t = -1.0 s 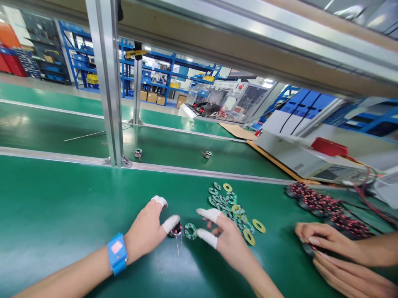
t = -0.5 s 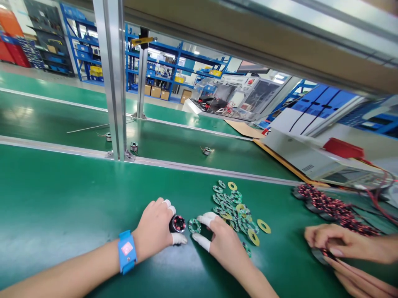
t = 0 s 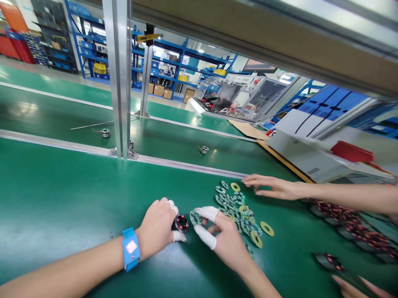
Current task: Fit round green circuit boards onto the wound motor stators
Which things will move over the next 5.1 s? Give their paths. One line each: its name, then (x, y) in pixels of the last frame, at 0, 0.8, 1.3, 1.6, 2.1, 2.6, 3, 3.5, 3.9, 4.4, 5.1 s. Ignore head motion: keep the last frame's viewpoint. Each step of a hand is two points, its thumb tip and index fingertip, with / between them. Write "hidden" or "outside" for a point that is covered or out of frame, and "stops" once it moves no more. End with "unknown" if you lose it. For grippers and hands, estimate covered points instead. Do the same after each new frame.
round green circuit board: (197, 218) (183, 221) stops
left hand: (185, 242)/(174, 221) (185, 235)/(174, 222) (181, 234)/(174, 223) (181, 236)/(174, 223) (180, 233)/(174, 223) (174, 231)/(173, 225) (175, 231)/(173, 226) (175, 230)/(174, 227) (170, 228)/(174, 226) (178, 232)/(175, 223) (177, 233)/(175, 225)
right hand: (196, 225)/(191, 216) (186, 229)/(181, 217) (184, 227)/(182, 229) (184, 228)/(187, 234) (183, 228)/(180, 226) (185, 233)/(181, 227) (186, 235)/(183, 227) (183, 231)/(183, 229) (183, 232)/(184, 231) (184, 230)/(178, 221) (184, 234)/(177, 219)

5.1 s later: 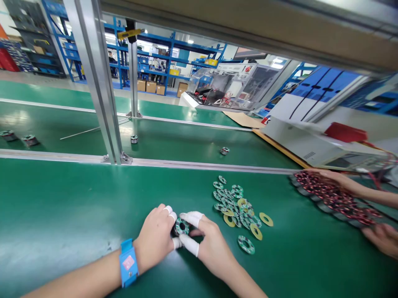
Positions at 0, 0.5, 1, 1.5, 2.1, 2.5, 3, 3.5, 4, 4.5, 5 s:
left hand: (177, 235)/(174, 227) (178, 236)/(176, 233) (178, 235)/(177, 234) (183, 240)/(180, 231) (182, 239)/(179, 230) (184, 243)/(181, 230) (182, 240)/(180, 235) (182, 240)/(180, 237) (180, 240)/(181, 238) (178, 242)/(180, 234) (181, 242)/(178, 252)
right hand: (182, 236)/(175, 222) (181, 242)/(183, 233) (186, 242)/(187, 233) (186, 241)/(186, 237) (186, 242)/(189, 237) (186, 241)/(183, 235) (186, 242)/(185, 238) (185, 242)/(182, 234) (179, 240)/(178, 230) (183, 240)/(178, 226) (186, 244)/(179, 222)

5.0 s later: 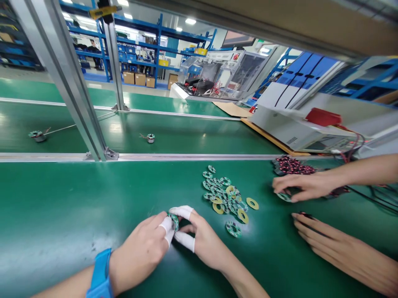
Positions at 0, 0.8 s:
left hand: (167, 235)/(166, 244) (168, 228)/(170, 209)
right hand: (174, 235)/(167, 215) (179, 211)/(178, 205)

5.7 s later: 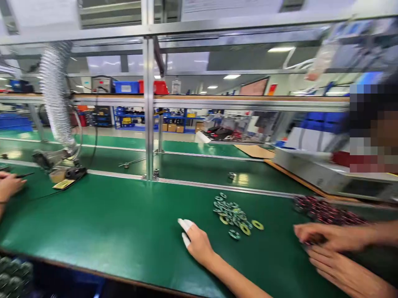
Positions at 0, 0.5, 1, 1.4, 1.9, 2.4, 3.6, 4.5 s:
panel of green ring circuit boards: hidden hidden (144, 218) (169, 217) (166, 213) (159, 208) (156, 199) (164, 199)

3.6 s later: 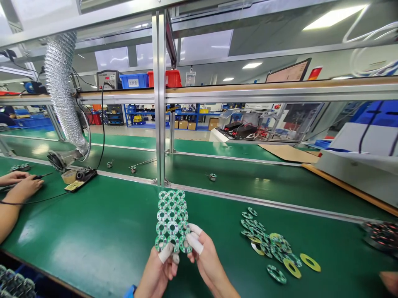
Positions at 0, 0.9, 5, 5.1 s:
panel of green ring circuit boards: (172, 221) (183, 221) hidden hidden
left hand: (172, 242)/(175, 253) (192, 252)/(191, 268) unknown
right hand: (185, 232)/(182, 227) (187, 243)/(185, 238) (192, 287)/(186, 286) (197, 285)/(189, 281)

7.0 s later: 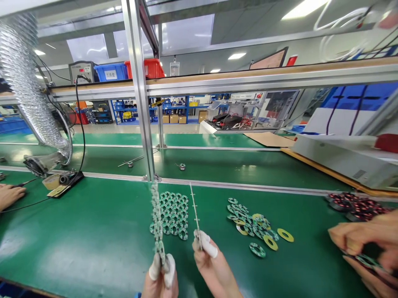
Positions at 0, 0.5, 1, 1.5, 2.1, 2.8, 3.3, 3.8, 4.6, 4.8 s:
panel of green ring circuit boards: (157, 225) (168, 224) (184, 225) (137, 210) hidden hidden hidden hidden hidden hidden
strip of green ring circuit boards: hidden hidden hidden (204, 226) (219, 230) (224, 225) (237, 223) (233, 225) hidden hidden
left hand: (161, 254)/(169, 269) (176, 253)/(184, 266) (183, 253)/(185, 273) (145, 221)/(139, 236) (214, 226)/(218, 226) (220, 220)/(220, 224) (234, 219)/(235, 219) (227, 223)/(229, 227) (209, 202)/(206, 194) (196, 200)/(195, 197)
right hand: (196, 237)/(194, 236) (196, 233)/(194, 231) (191, 247)/(187, 242) (208, 239)/(204, 240) (229, 240)/(219, 230) (231, 228)/(226, 227) (241, 224)/(234, 220) (244, 224)/(241, 230) (238, 233)/(235, 223) (219, 241)/(210, 231)

